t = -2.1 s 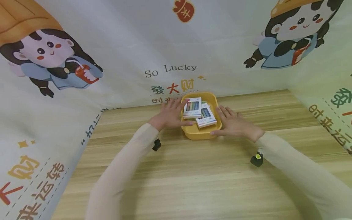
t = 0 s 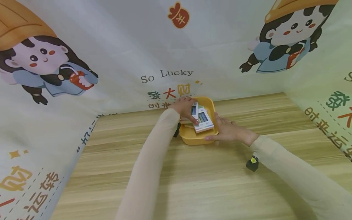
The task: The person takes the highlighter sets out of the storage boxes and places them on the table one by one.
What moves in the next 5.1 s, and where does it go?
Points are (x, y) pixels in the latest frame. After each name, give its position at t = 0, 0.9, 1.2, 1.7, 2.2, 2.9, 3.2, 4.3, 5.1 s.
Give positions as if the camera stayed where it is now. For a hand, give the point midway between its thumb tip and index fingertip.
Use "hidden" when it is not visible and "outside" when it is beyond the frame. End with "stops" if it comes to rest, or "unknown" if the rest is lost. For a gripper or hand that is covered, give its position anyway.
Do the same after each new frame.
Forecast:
white highlighter set box: (190, 112) (190, 112) (190, 112) (190, 111) (190, 110) (190, 109) (189, 109) (186, 112) (183, 117)

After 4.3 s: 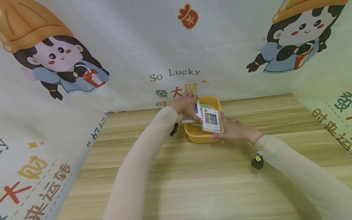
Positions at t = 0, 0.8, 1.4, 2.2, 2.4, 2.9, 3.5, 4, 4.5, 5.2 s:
white highlighter set box: (192, 111) (189, 115) (187, 121) (189, 130) (189, 131) (191, 138) (193, 145) (193, 150) (194, 155) (197, 160)
left hand: (194, 110) (191, 113) (189, 118) (192, 126) (192, 127) (194, 135) (196, 141) (196, 146) (197, 151) (200, 156)

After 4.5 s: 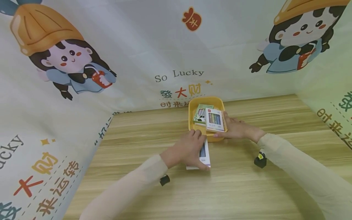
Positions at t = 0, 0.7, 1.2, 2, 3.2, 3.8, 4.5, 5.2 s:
white highlighter set box: (198, 153) (201, 159) (203, 162) (207, 167) (211, 170) stops
left hand: (201, 149) (204, 155) (206, 158) (210, 163) (213, 165) (214, 166) (211, 152) (203, 133)

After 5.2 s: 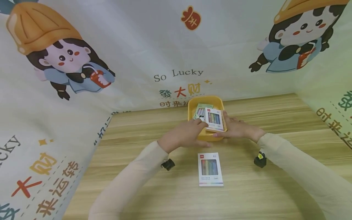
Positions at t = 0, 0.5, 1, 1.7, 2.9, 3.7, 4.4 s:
left hand: (203, 133) (203, 123) (205, 118) (207, 117) stops

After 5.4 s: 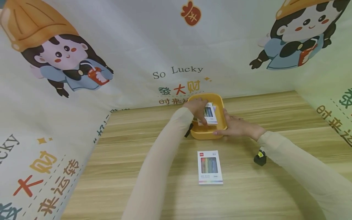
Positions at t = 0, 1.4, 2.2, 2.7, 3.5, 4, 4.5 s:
white highlighter set box: (207, 114) (198, 111) (195, 116) (193, 120) (190, 128) (188, 132) (186, 136)
left hand: (201, 113) (194, 111) (191, 115) (188, 119) (186, 126) (183, 130) (181, 134)

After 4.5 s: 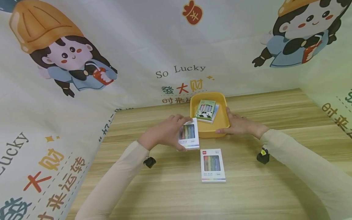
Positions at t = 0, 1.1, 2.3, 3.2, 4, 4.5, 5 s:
white highlighter set box: (188, 134) (187, 147) (188, 159) (189, 163) stops
left hand: (183, 133) (183, 144) (183, 156) (185, 160) (186, 162) stops

